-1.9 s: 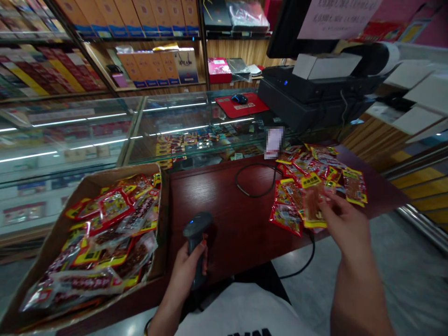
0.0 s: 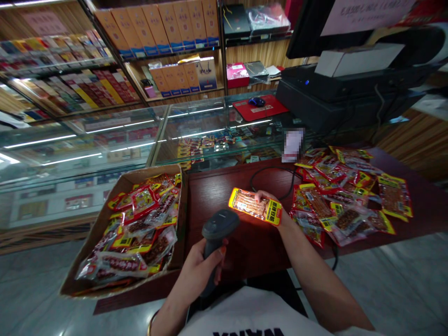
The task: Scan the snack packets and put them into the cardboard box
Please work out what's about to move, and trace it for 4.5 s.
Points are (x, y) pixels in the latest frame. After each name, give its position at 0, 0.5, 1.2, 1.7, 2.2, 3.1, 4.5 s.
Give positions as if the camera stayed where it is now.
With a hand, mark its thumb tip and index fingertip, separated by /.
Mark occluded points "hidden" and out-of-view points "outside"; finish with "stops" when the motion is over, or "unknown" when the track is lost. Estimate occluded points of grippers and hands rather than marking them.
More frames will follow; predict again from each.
dark gray barcode scanner: (218, 235) (212, 235) (208, 232) (210, 232) (208, 238) (213, 240) (205, 236)
yellow-edged snack packet: (255, 206) (256, 201) (147, 207) stops
yellow-edged snack packet: (317, 205) (317, 205) (317, 205) (313, 197) (240, 199) (240, 206) (133, 243)
left hand: (228, 246)/(226, 247) (220, 240)/(222, 236) (215, 236)/(215, 234) (218, 236)/(217, 235) (220, 245)/(217, 243) (223, 249)/(220, 248) (213, 239)/(213, 237)
right hand: (255, 200)/(256, 202) (258, 197)/(258, 197) (245, 194)/(235, 184) (310, 201)/(322, 191) (244, 195)/(239, 185) (245, 206)/(235, 194) (306, 210)/(301, 199)

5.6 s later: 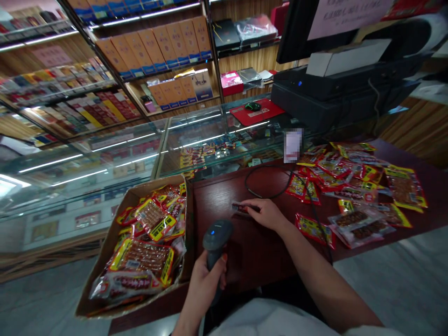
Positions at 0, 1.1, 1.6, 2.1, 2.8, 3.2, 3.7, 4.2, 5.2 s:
dark gray barcode scanner: (216, 245) (218, 247) (218, 246) (219, 245) (220, 245) (219, 245) (216, 248) (208, 252) (214, 245)
small clear snack packet: (242, 208) (241, 212) (240, 214) (239, 214) hidden hidden (231, 205) (172, 208) hidden
small red snack packet: (314, 231) (314, 231) (314, 231) (314, 231) (314, 231) (314, 231) (314, 231) (314, 231) (283, 219)
left hand: (227, 254)/(225, 251) (228, 256)/(224, 254) (229, 255)/(226, 252) (229, 253)/(227, 251) (229, 253)/(228, 253) (230, 253)/(227, 253) (224, 254)/(225, 250) (218, 252)/(219, 249) (223, 250)/(222, 248)

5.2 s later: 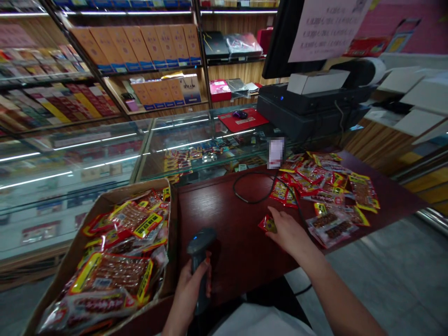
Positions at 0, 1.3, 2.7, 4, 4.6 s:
dark gray barcode scanner: (200, 254) (214, 253) (204, 253) (201, 256) (207, 252)
small red snack packet: (269, 224) (232, 205) (119, 234) hidden hidden
small clear snack packet: (323, 221) (323, 221) (326, 222) (234, 203) (233, 215)
left hand: (209, 259)/(208, 256) (223, 266)/(220, 265) (212, 256)/(211, 254) (211, 260)/(210, 259) (218, 264)/(213, 266)
right hand: (271, 232)/(268, 211) (235, 201)/(233, 191) (327, 218)/(350, 208) (238, 208)/(232, 204) (238, 217)/(230, 211)

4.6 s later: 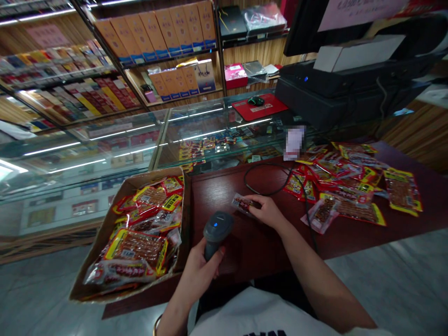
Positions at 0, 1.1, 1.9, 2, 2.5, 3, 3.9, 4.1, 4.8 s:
dark gray barcode scanner: (216, 236) (219, 238) (219, 240) (219, 240) (216, 238) (208, 244) (212, 237) stops
small clear snack packet: (244, 204) (241, 207) (240, 208) (240, 208) (247, 199) (132, 206) stops
long clear snack packet: (323, 212) (323, 212) (323, 212) (323, 212) (323, 212) (323, 212) (335, 203) (341, 199) (265, 198)
left hand: (226, 249)/(222, 250) (228, 253)/(224, 253) (226, 254)/(224, 253) (226, 254)/(224, 253) (224, 248)/(223, 245) (217, 246)/(218, 243) (221, 242)/(220, 240) stops
right hand: (248, 207)/(241, 201) (250, 211)/(239, 205) (250, 212)/(239, 206) (250, 212)/(239, 206) (249, 200)/(245, 192) (158, 199)/(158, 178) (328, 210)/(337, 202) (336, 208)/(341, 202) (280, 205)/(267, 196)

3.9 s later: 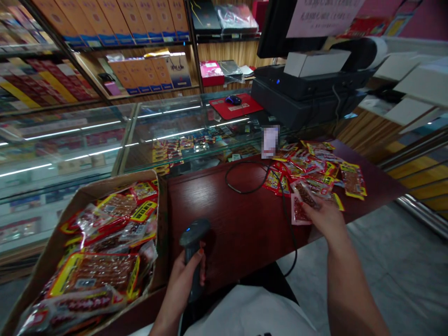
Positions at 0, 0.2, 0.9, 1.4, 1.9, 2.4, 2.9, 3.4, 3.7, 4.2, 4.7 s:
dark gray barcode scanner: (194, 245) (194, 245) (195, 245) (198, 249) (201, 247) (196, 247) (187, 253) (195, 246) (193, 249) stops
long clear snack packet: (307, 195) (311, 192) (247, 197) (235, 203) (229, 206) (230, 202) (76, 228) stops
small red snack packet with clear back: (300, 211) (300, 211) (300, 211) (300, 211) (300, 211) (300, 211) (300, 211) (255, 198) (244, 208) (244, 214) (246, 231)
left hand: (204, 249)/(203, 246) (203, 249)/(202, 246) (204, 250)/(203, 248) (209, 255)/(208, 251) (212, 258)/(210, 254) (206, 254)/(205, 251) (198, 255)/(199, 252) (206, 251)/(205, 249) (204, 255)/(204, 253) stops
right hand: (301, 202)/(308, 194) (308, 200)/(311, 194) (261, 202)/(248, 195) (243, 206)/(247, 187) (235, 210)/(235, 200) (234, 206)/(237, 195) (171, 212)/(167, 193) (263, 201)/(260, 188) (257, 205)/(242, 203) (253, 208)/(248, 192) (257, 221)/(254, 221)

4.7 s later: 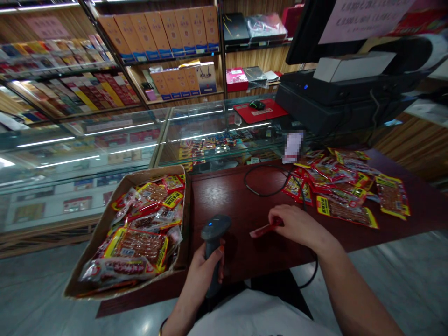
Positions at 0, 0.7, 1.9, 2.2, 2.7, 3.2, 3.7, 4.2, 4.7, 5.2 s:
dark gray barcode scanner: (214, 239) (222, 238) (210, 241) (210, 241) (219, 236) (215, 240) (215, 241) (220, 243) (217, 245) (205, 244)
small red snack packet with clear back: (263, 230) (250, 195) (195, 193) (145, 220) stops
small red snack packet: (293, 187) (293, 187) (293, 187) (293, 187) (280, 201) (278, 208) (230, 202) (234, 201) (233, 200) (184, 188)
left hand: (224, 246)/(222, 244) (231, 253)/(228, 250) (219, 249)/(218, 246) (220, 248)/(218, 245) (228, 243)/(225, 242) (225, 247)/(223, 245) (223, 257)/(220, 258) (227, 259)/(226, 256) (224, 257)/(223, 254) (215, 253)/(214, 250)
right hand: (274, 223)/(270, 223) (253, 198)/(250, 198) (198, 194)/(193, 195) (222, 188)/(216, 180) (276, 210)/(274, 202) (277, 210)/(277, 192) (236, 198)/(233, 187) (239, 197)/(237, 186) (239, 196)/(237, 187) (194, 182)/(195, 171)

